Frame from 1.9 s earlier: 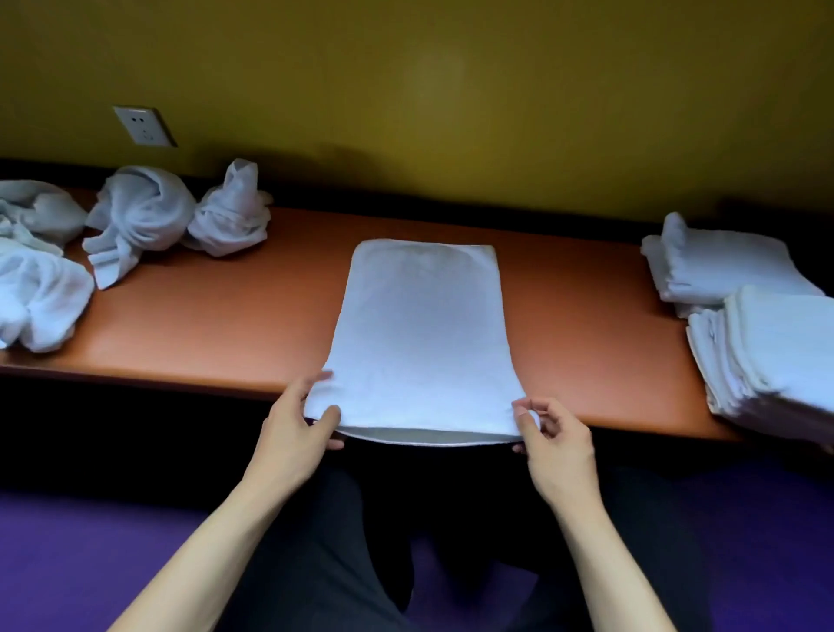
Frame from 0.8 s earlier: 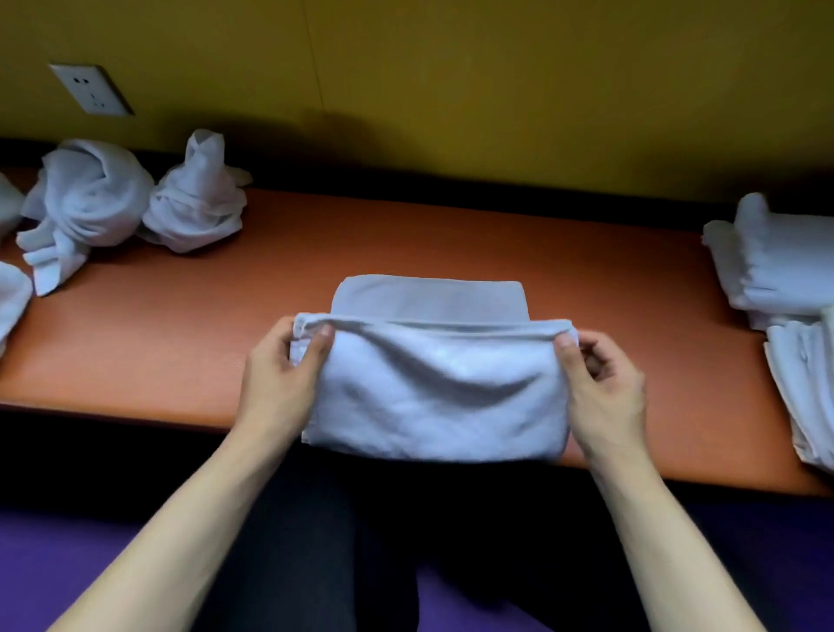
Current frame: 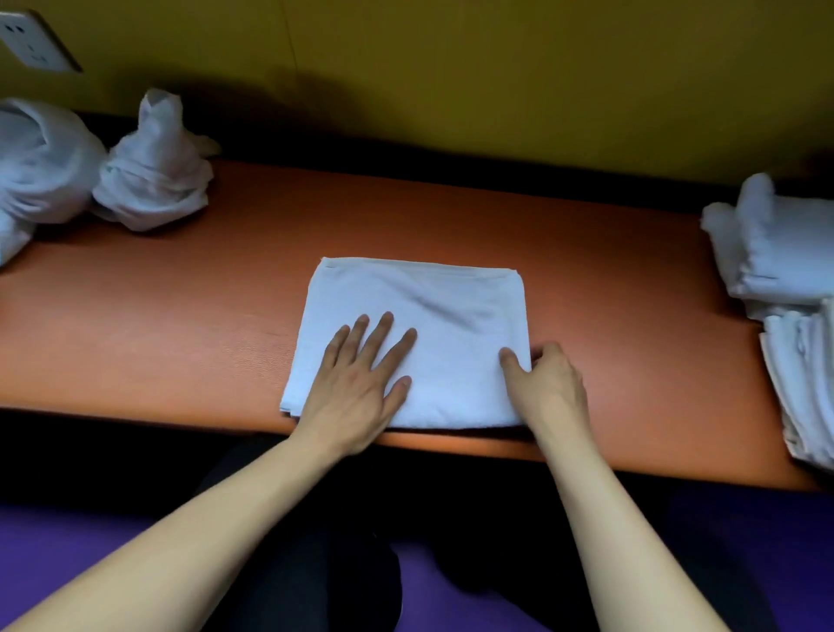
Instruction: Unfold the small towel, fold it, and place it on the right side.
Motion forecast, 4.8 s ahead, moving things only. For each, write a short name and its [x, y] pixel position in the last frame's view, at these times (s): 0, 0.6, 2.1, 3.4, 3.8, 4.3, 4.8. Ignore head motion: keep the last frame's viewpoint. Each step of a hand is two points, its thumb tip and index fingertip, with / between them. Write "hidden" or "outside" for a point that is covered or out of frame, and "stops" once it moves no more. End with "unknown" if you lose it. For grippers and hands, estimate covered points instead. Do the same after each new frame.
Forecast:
small white towel: [414, 341] [388, 335] [395, 369] outside outside outside outside
left hand: [402, 377]/[404, 334] [341, 377]/[333, 340] [321, 339]/[288, 344] outside/[810, 166] [823, 259]/outside [799, 274]/[814, 231] [698, 297]/[700, 250]
right hand: [507, 348]/[527, 357] [442, 311]/[443, 309] [441, 352]/[497, 356] outside outside outside [752, 291]/[762, 240]

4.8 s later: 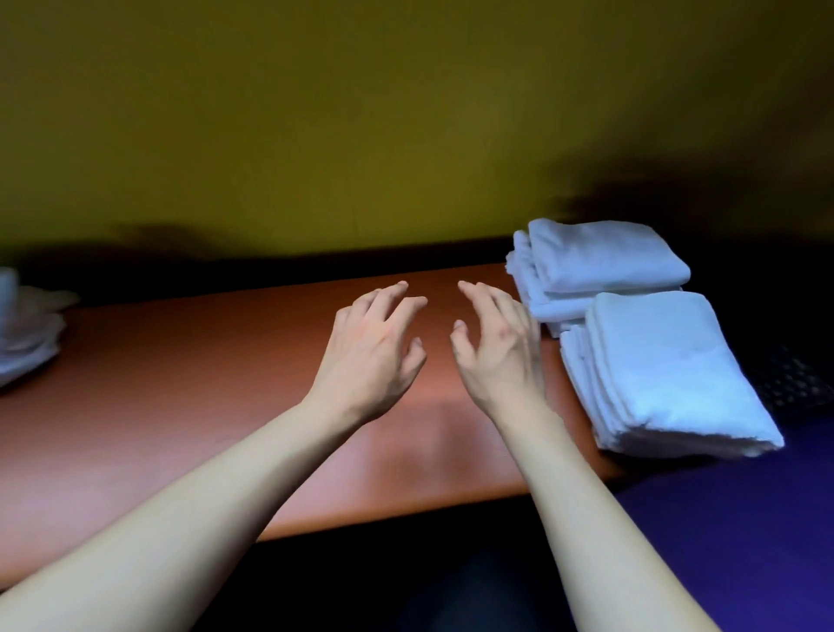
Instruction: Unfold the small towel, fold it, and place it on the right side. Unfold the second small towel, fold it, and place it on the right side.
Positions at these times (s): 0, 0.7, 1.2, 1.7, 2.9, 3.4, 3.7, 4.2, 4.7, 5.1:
small white towel with tag: [23, 328] [23, 328] [23, 328] [37, 336] [164, 431] [80, 451] [109, 506] [28, 568] [176, 457] [244, 396]
left hand: [415, 344]/[418, 305] [109, 394]/[116, 362] [14, 416]/[6, 364] [20, 372]/[25, 369] outside outside outside outside outside [68, 319]/[70, 308]
right hand: [462, 328]/[463, 287] [167, 368]/[167, 328] [136, 412]/[154, 378] [134, 410]/[149, 377] [132, 373]/[141, 361] [341, 349]/[329, 350] [402, 367]/[423, 394] [425, 365]/[415, 373] [436, 299]/[436, 295] [453, 267]/[455, 264]

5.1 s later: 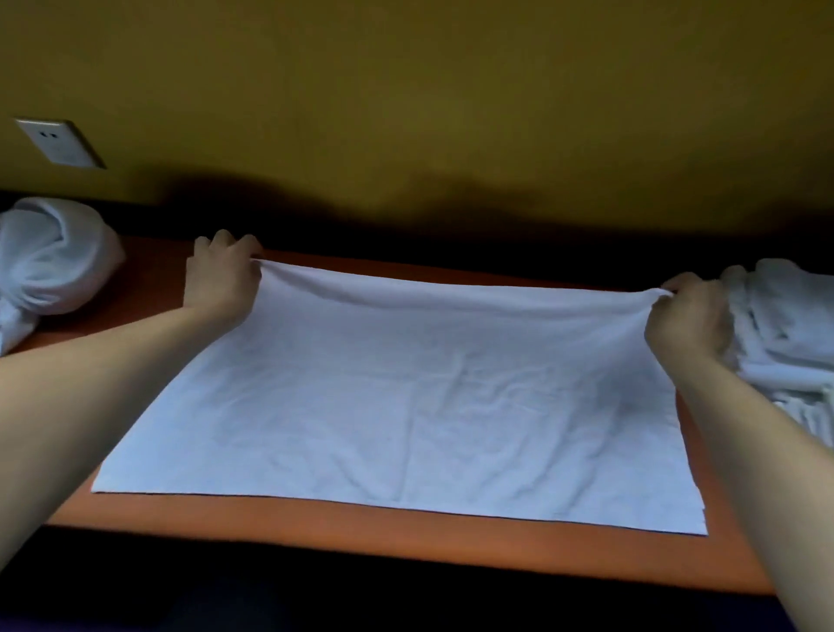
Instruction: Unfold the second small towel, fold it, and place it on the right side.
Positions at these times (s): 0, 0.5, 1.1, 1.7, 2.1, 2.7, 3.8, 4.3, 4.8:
small white towel with tag: [424, 394] [421, 390] [420, 384] [420, 384] [433, 391] [499, 441] [339, 417] [344, 403] [352, 456]
left hand: [248, 263]/[248, 251] [289, 313]/[268, 296] [325, 313]/[308, 289] [632, 532]/[636, 477] [645, 506]/[656, 506] [759, 496]/[760, 511] [153, 459]/[166, 483] [191, 462]/[161, 462] [164, 544]/[150, 544]
right hand: [680, 299]/[673, 294] [569, 348]/[582, 322] [581, 339]/[608, 313] [632, 326]/[660, 321] [648, 325]/[648, 322] [714, 268]/[712, 267] [278, 270]/[281, 258] [457, 506]/[489, 510] [515, 566]/[522, 548]

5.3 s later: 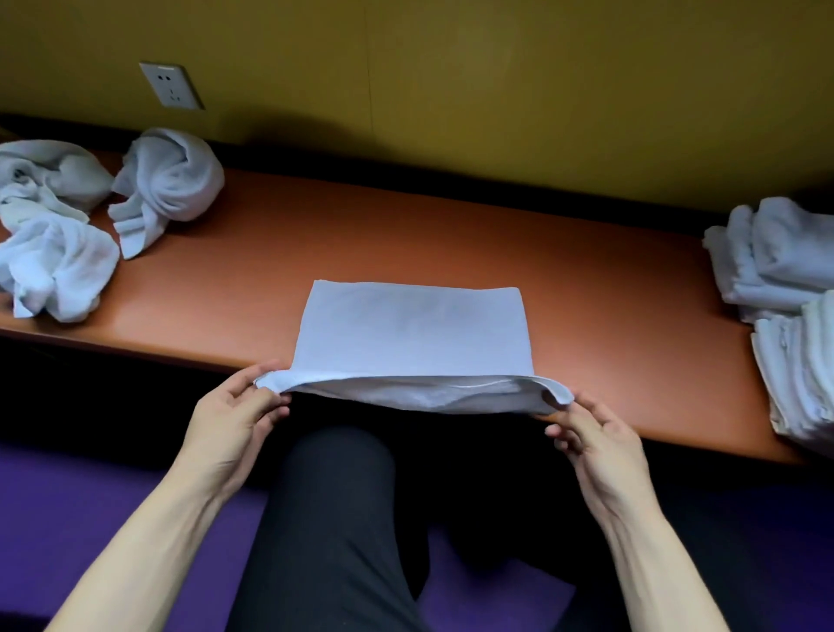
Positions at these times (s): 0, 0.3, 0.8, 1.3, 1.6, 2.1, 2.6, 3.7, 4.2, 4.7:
small white towel with tag: [413, 349] [420, 342] [424, 335] [422, 331] [403, 327] [360, 317] [364, 323] [727, 358] outside outside
left hand: [275, 394]/[280, 368] [297, 308]/[297, 319] [332, 281]/[315, 278] [343, 344]/[339, 312] [325, 341]/[317, 314] [273, 321]/[288, 311] [315, 331]/[302, 323] [675, 369]/[707, 342] outside outside
right hand: [557, 411]/[561, 394] [552, 327]/[551, 338] [525, 289]/[526, 301] [513, 336]/[517, 349] [484, 301]/[475, 303] [307, 315]/[308, 312] [401, 327]/[415, 322] [783, 371]/[790, 349] outside outside

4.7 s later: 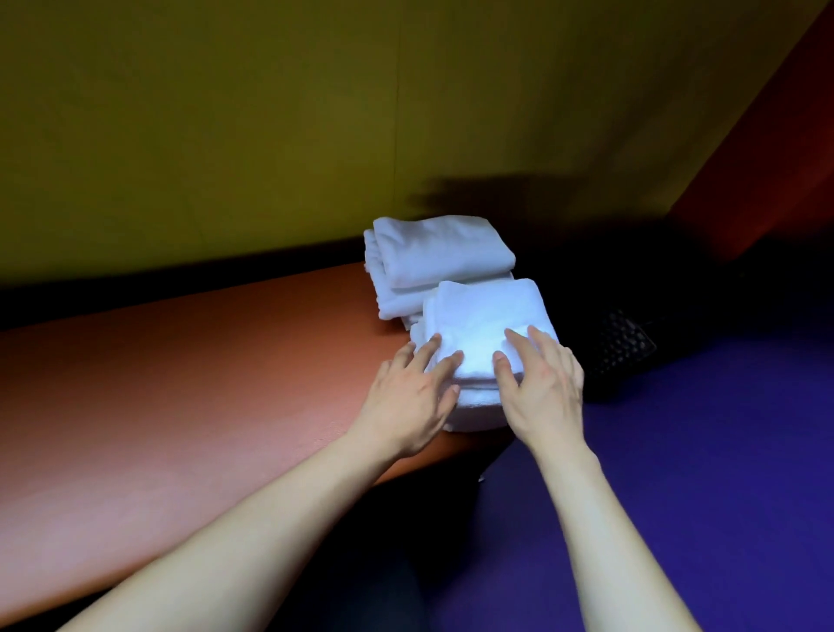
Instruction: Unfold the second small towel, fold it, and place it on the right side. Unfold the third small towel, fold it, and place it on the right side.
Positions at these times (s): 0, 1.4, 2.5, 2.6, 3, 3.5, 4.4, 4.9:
left hand: [456, 384]/[458, 349] outside outside outside outside outside outside outside
right hand: [503, 356]/[511, 337] outside outside outside outside outside outside [34, 329]/[26, 293]

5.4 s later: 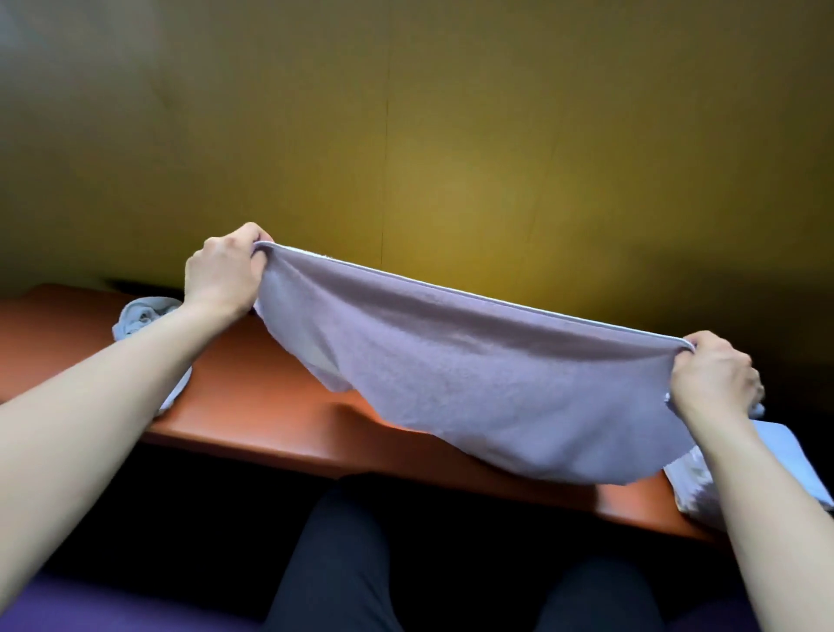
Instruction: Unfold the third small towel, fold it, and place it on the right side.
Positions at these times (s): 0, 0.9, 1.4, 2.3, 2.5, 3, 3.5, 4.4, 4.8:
white hand towel: [476, 375] [432, 398] [426, 401] [432, 413] [432, 413] [442, 416] [466, 405] [392, 407] [381, 417]
left hand: [256, 252]/[265, 251] [267, 298]/[275, 294] [319, 310]/[318, 311] [497, 440]/[496, 424] [554, 485]/[555, 461] [557, 486]/[570, 474] [592, 432]/[584, 443] [326, 395]/[333, 413] [278, 416]/[287, 432]
right hand: [695, 358]/[685, 354] [618, 340]/[621, 338] [583, 352]/[580, 351] [549, 390]/[554, 378] [553, 390]/[558, 375] [564, 383]/[581, 386] [585, 361]/[600, 357] [406, 298]/[405, 304] [364, 312]/[360, 319]

